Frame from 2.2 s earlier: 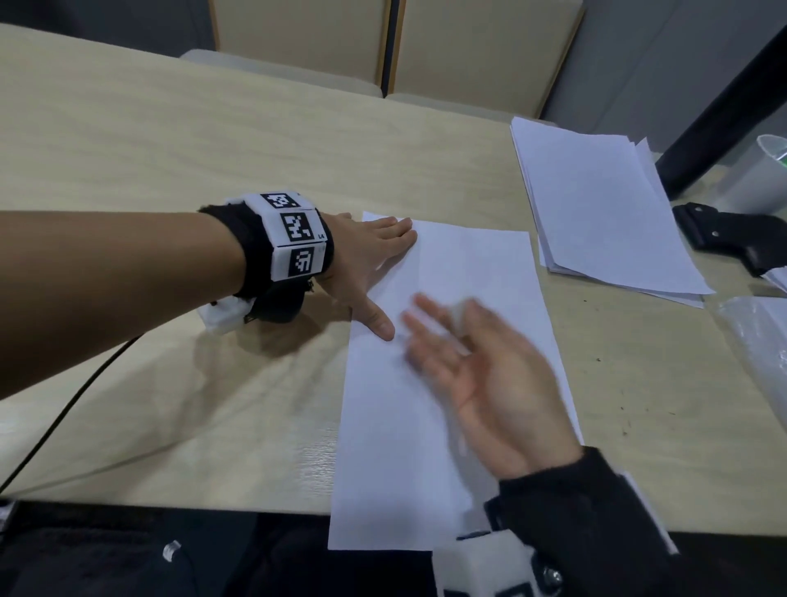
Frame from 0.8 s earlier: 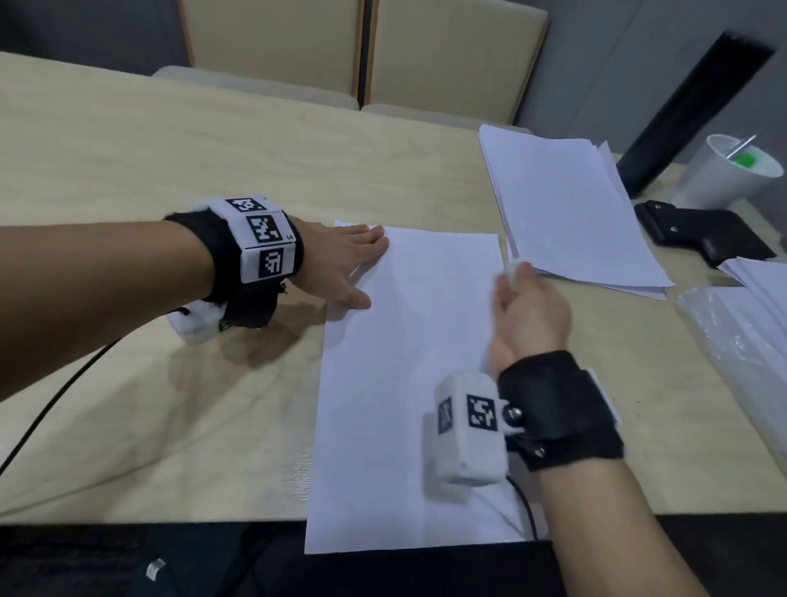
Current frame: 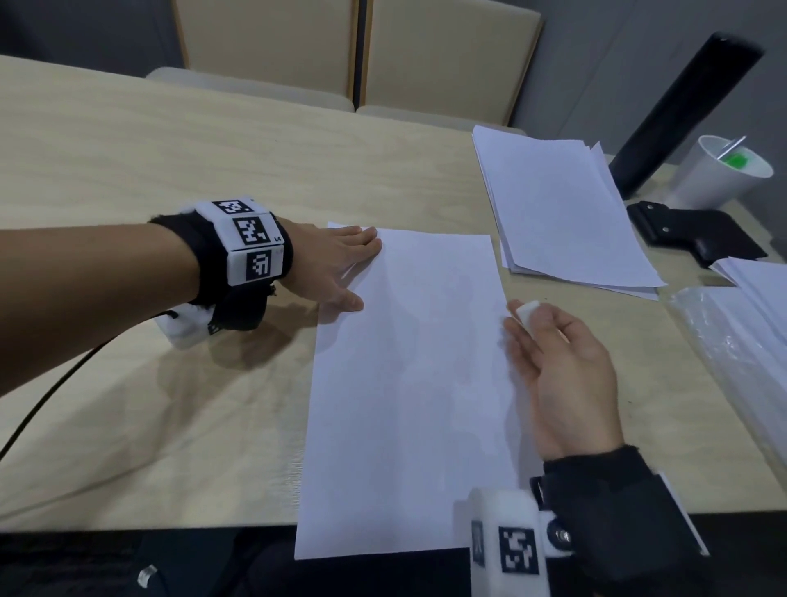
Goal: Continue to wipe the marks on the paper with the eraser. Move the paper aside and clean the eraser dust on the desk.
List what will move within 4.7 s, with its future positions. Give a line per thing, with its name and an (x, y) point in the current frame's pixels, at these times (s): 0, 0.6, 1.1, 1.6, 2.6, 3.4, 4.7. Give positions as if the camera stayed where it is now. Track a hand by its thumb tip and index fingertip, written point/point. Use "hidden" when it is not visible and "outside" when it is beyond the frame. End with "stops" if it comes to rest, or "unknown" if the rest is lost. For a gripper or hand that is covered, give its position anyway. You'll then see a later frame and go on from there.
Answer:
white sheet of paper: (413, 373) (413, 373) (413, 373) (413, 373) (382, 319) (384, 253) (588, 191)
small white eraser: (529, 311) (576, 344) (613, 392) (500, 364) (252, 185) stops
left hand: (364, 300)/(376, 234) (365, 301)/(377, 234) (361, 297)/(385, 242) (515, 374)/(509, 354) (375, 325)/(383, 266) (454, 384)/(418, 325) (606, 258)/(587, 230)
right hand: (533, 310)/(520, 309) (591, 346)/(578, 340) (622, 382)/(613, 387) (509, 360)/(500, 361) (500, 418)/(495, 425) (666, 489)/(658, 490) (630, 474)/(651, 488)

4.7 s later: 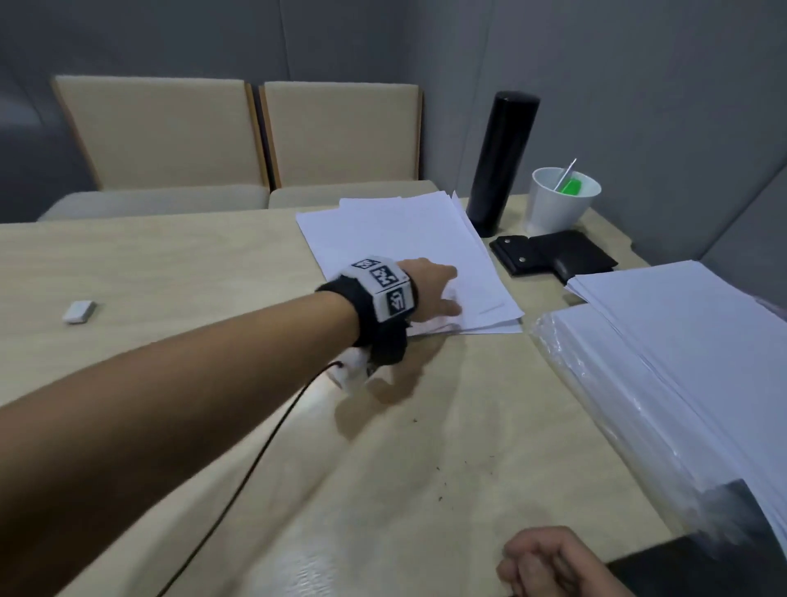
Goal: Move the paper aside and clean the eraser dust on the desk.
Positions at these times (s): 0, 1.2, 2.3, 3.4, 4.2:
left hand: (455, 306)/(440, 279) (414, 414)/(421, 351) (403, 428)/(369, 362) (457, 391)/(424, 341) (447, 390)/(417, 372)
right hand: (479, 553)/(495, 567) (520, 559)/(503, 570) (523, 568)/(508, 583) stops

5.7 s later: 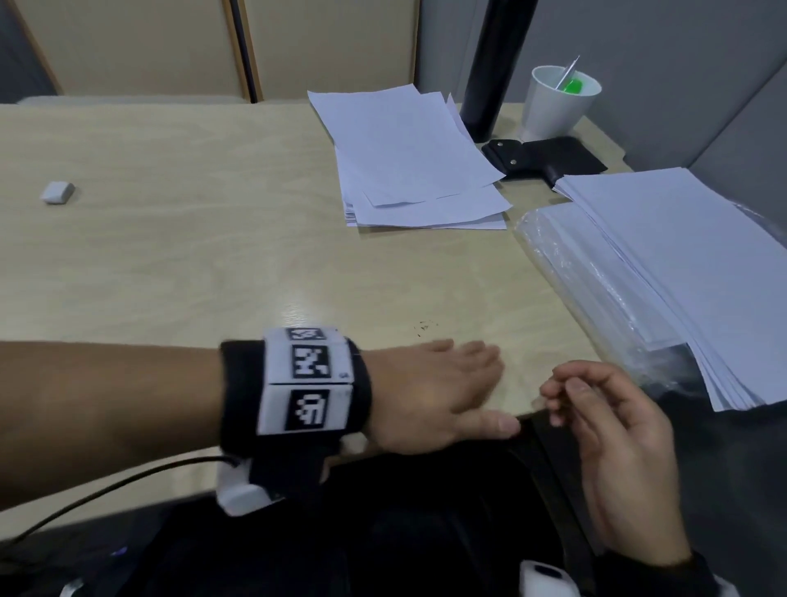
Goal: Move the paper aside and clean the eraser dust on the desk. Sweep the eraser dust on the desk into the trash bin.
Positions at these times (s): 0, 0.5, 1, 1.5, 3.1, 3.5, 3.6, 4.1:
dark round trash bin: hidden hidden hidden hidden (519, 512) (527, 507) (530, 506) (542, 499)
dark eraser dust: (423, 327) (473, 371) (484, 372) stops
left hand: (506, 420)/(495, 353) (469, 355)/(394, 307) (481, 369)/(454, 313) (462, 398)/(444, 331) unknown
right hand: (567, 381)/(553, 380) (573, 407)/(562, 403) (614, 428)/(602, 426) (601, 447)/(587, 448) unknown

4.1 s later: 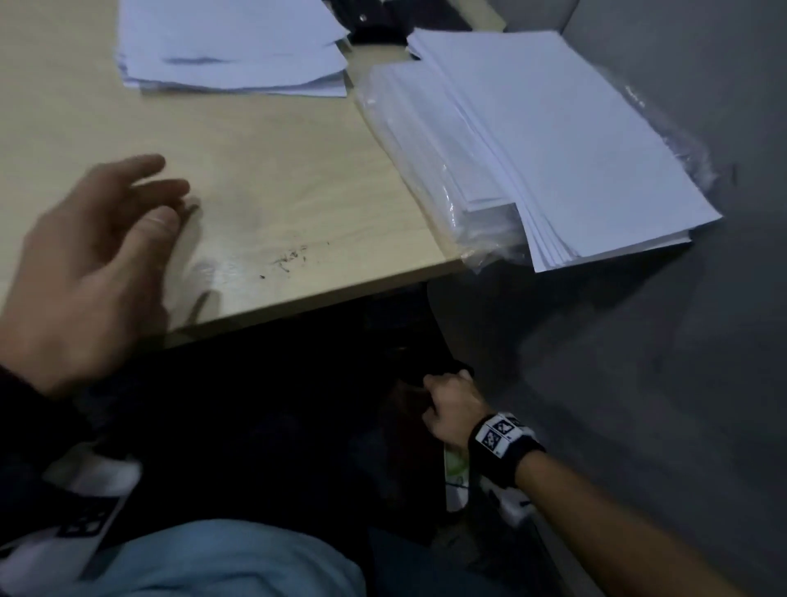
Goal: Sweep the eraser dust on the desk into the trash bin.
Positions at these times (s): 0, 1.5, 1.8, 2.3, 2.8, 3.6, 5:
dark round trash bin: (421, 400) (392, 375) (367, 372) (389, 375) (388, 374) (379, 374) (388, 383)
dark eraser dust: (289, 259) hidden (331, 276) hidden hidden hidden hidden
left hand: (142, 202)/(124, 153) (389, 312)/(364, 261) (302, 251)/(252, 196) (346, 337)/(401, 278) (346, 335)/(392, 273) (358, 308)/(347, 238) (382, 355)/(402, 318)
right hand: (428, 408)/(430, 399) (434, 418)/(448, 436) stops

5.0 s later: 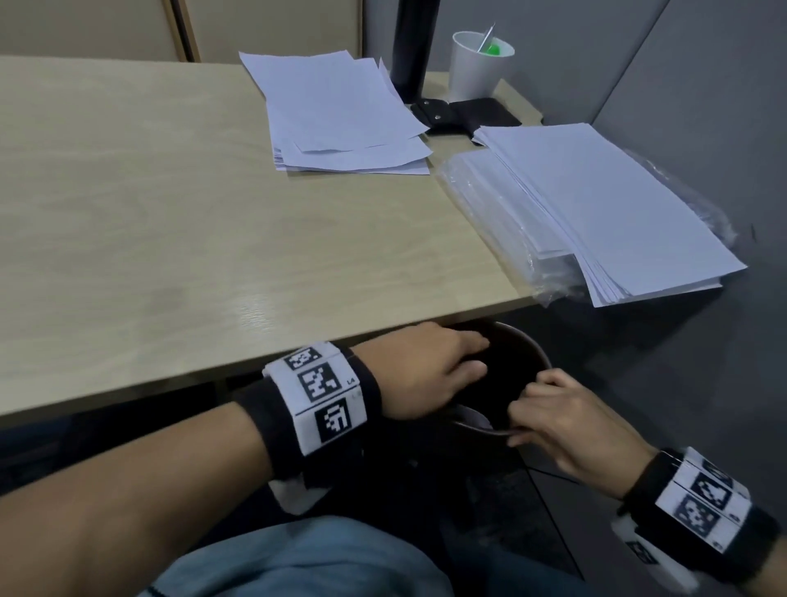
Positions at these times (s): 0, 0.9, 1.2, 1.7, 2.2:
dark round trash bin: (473, 396) (447, 394) (510, 359) (460, 390) (475, 409)
left hand: (485, 364)/(491, 340) (384, 262)/(351, 232) (528, 367)/(496, 299) (459, 317)/(477, 314) (368, 314)/(362, 254)
right hand: (508, 430)/(531, 440) (498, 431)/(525, 437) (502, 428)/(503, 431) (498, 432)/(523, 436) (504, 440)/(490, 439)

